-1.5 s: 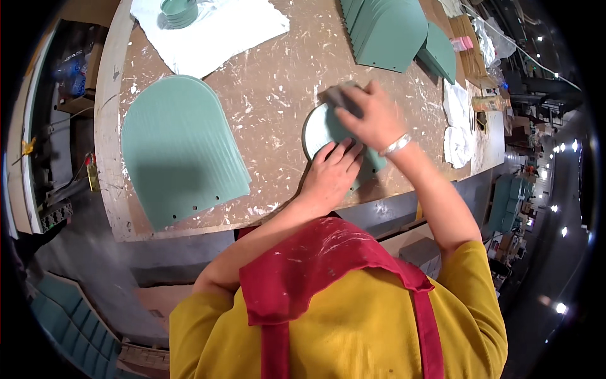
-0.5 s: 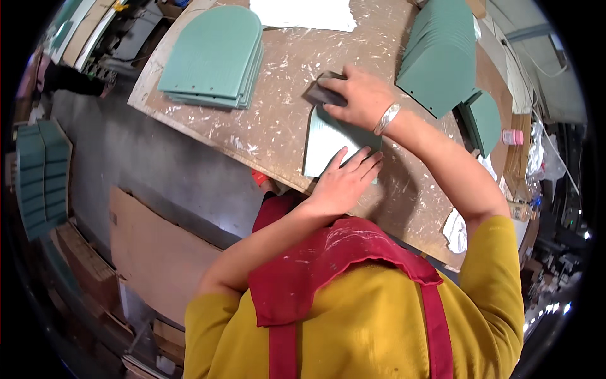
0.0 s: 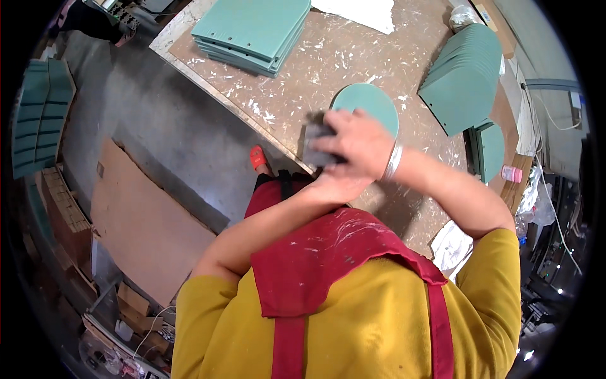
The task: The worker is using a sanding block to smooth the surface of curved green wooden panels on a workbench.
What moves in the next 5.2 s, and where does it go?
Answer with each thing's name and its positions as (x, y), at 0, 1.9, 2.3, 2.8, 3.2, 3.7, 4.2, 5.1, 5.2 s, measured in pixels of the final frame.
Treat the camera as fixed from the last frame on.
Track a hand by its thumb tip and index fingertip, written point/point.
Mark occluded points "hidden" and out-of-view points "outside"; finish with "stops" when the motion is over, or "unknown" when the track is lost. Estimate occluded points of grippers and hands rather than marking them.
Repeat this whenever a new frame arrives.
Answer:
gray sanding block: (319, 145) (441, 158) (420, 165) (354, 163) (375, 140) (387, 127) (385, 126) (399, 109) (380, 149)
green arched wooden panel: (362, 123) (392, 121) (356, 106) (356, 116) (355, 117) (359, 95) (360, 103) (353, 124) (352, 126)
left hand: (359, 172)/(379, 158) (382, 148)/(390, 129) (329, 93)/(318, 72) (378, 109)/(393, 93) (379, 103)/(394, 91) (374, 85)/(385, 70) (383, 88)/(395, 75) unknown
right hand: (332, 158)/(320, 138) (446, 160)/(450, 139) (424, 164)/(432, 145) (351, 179)/(366, 149) (361, 151)/(383, 132) (377, 135)/(401, 123) (385, 130)/(406, 122) (393, 113)/(413, 109) (373, 151)/(396, 140)

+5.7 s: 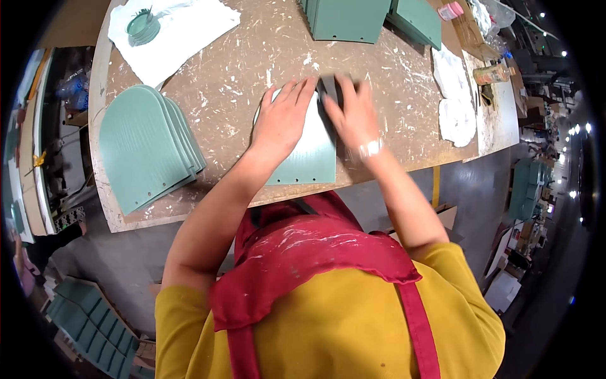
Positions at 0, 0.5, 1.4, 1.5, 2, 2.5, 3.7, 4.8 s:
gray sanding block: (329, 94) (338, 105) (283, 92) (250, 116) (295, 82) (262, 110) (247, 156) (246, 107)
green arched wooden panel: (298, 140) (296, 140) (288, 146) (292, 143) (291, 140) (296, 145) (290, 134) (281, 134)
left hand: (298, 108)/(307, 80) (294, 107)/(304, 77) (320, 167)/(327, 146) (317, 169)/(322, 148) (324, 166)/(329, 141) (323, 166)/(330, 145) (348, 138)/(325, 113) (345, 141)/(328, 114)
right hand: (325, 111)/(338, 86) (331, 112)/(340, 86) (287, 112)/(289, 85) (262, 126)/(259, 97) (285, 103)/(286, 74) (277, 125)/(262, 99) (269, 160)/(243, 146) (264, 112)/(244, 92)

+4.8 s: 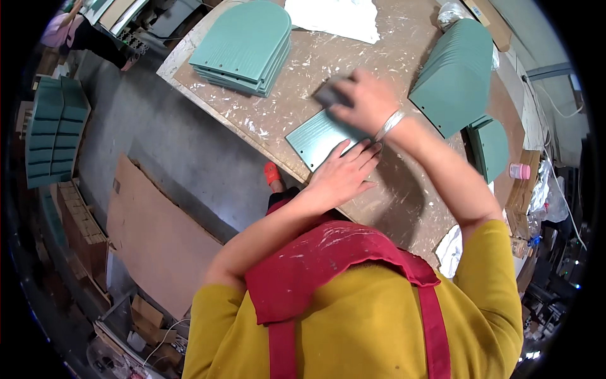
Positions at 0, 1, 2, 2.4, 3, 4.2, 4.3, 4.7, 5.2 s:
gray sanding block: (334, 94) (323, 191) (390, 202) (404, 173) (416, 174) (402, 219) (410, 218) (387, 177) (392, 193)
green arched wooden panel: (336, 135) (344, 146) (359, 138) (346, 134) (370, 123) (363, 133) (365, 133) (364, 130) (365, 91)
left hand: (371, 185)/(378, 155) (369, 126)/(380, 112) (338, 193)/(368, 172) (335, 189)/(359, 181) (341, 96)/(341, 88) (377, 110)/(394, 95) (374, 102)/(384, 85) (340, 111)/(338, 93) (330, 82)/(326, 55)
right hand: (342, 108)/(342, 85) (313, 206)/(313, 173) (382, 215)/(402, 186) (402, 186)/(411, 154) (411, 184)/(425, 159) (385, 227)/(403, 207) (406, 218)/(417, 205) (404, 179)/(391, 172) (409, 192)/(396, 185)

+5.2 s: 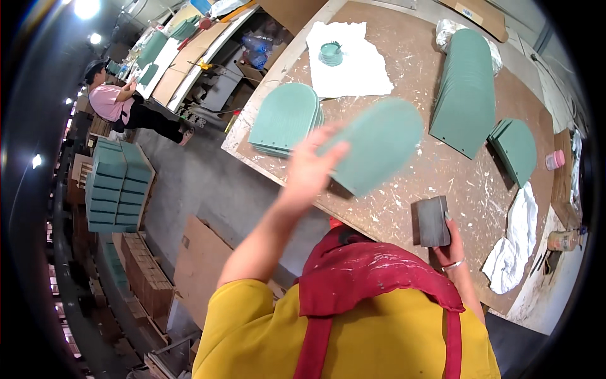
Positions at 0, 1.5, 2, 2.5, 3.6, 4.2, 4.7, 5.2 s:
gray sanding block: (433, 222) hidden hidden hidden (419, 208) (449, 223) (432, 172) (422, 227)
green arched wooden panel: (374, 145) (299, 124) (291, 109) (288, 109) (279, 104) stops
green arched wooden panel: hidden hidden hidden hidden (436, 113) (397, 185) (398, 193) (397, 194)
left hand: (347, 146)/(342, 124) (271, 117)/(283, 122) (270, 104)/(281, 106) (303, 100)/(290, 73) (422, 104)/(418, 95) (377, 158)/(370, 151) (410, 155)/(412, 150) (409, 154)/(412, 151)
right hand: (447, 217)/(436, 215) (322, 121)/(336, 110) (305, 117)/(319, 116) (411, 163)/(413, 137) (408, 225)/(433, 203) (441, 234)/(463, 214) (422, 191)/(440, 174) (414, 226)/(435, 211)

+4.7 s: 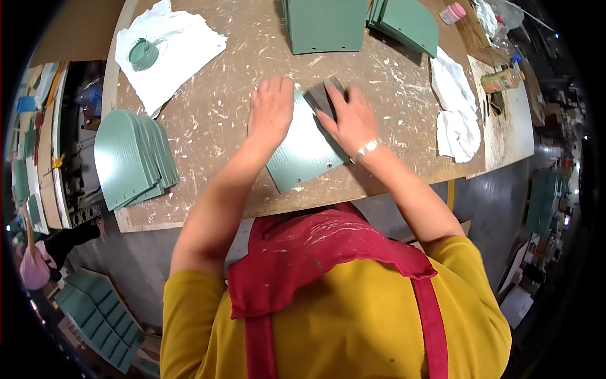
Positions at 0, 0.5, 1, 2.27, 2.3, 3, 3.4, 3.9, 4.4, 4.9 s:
gray sanding block: (325, 99) (351, 160) (362, 159) (330, 99) (326, 104) (320, 80) (327, 84) (355, 125) (315, 103) (318, 103)
green arched wooden panel: (301, 142) (301, 144) (301, 143) (306, 146) (306, 145) (305, 141) (303, 141) (291, 159) stops
left hand: (288, 95)/(287, 89) (287, 96)/(288, 90) (287, 97)/(291, 88) (292, 96)/(293, 90) (292, 96)/(293, 90) (286, 94)/(292, 70) (283, 93)/(289, 64) (318, 168)/(324, 147) (325, 186)/(327, 163) (325, 186)/(326, 162)
right hand: (326, 125)/(335, 95) (342, 165)/(354, 135) (356, 165)/(368, 134) (328, 111)/(333, 84) (325, 109)/(331, 83) (316, 96)/(324, 72) (321, 95)/(328, 71) (354, 136)/(357, 104) (316, 121)/(311, 91) (318, 114)/(313, 86)

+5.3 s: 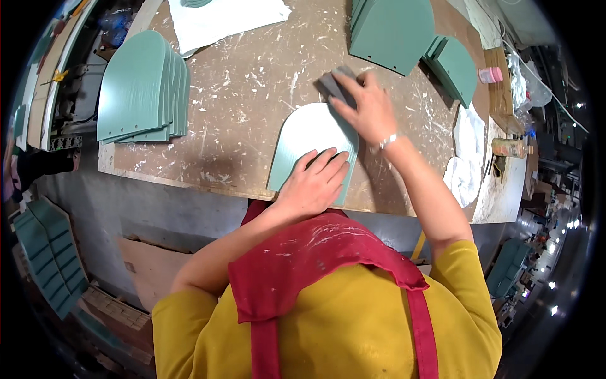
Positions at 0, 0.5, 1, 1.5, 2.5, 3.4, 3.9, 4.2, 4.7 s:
gray sanding block: (339, 87) (324, 104) (318, 85) (335, 79) (308, 105) (317, 81) (259, 164) (256, 181) (376, 103)
left hand: (334, 188)/(344, 166) (336, 187)/(343, 165) (335, 186)/(344, 164) (336, 188)/(344, 164) (329, 184)/(330, 156) (357, 178)/(345, 149) (353, 176)/(346, 147) (350, 176)/(345, 146) (250, 183)/(241, 177)
right hand: (333, 107)/(336, 79) (329, 111)/(328, 82) (321, 104)/(318, 74) (336, 99)/(335, 72) (316, 121)/(307, 96) (334, 94)/(309, 77) (285, 160)/(255, 163) (282, 178)/(251, 182) (374, 121)/(371, 93)

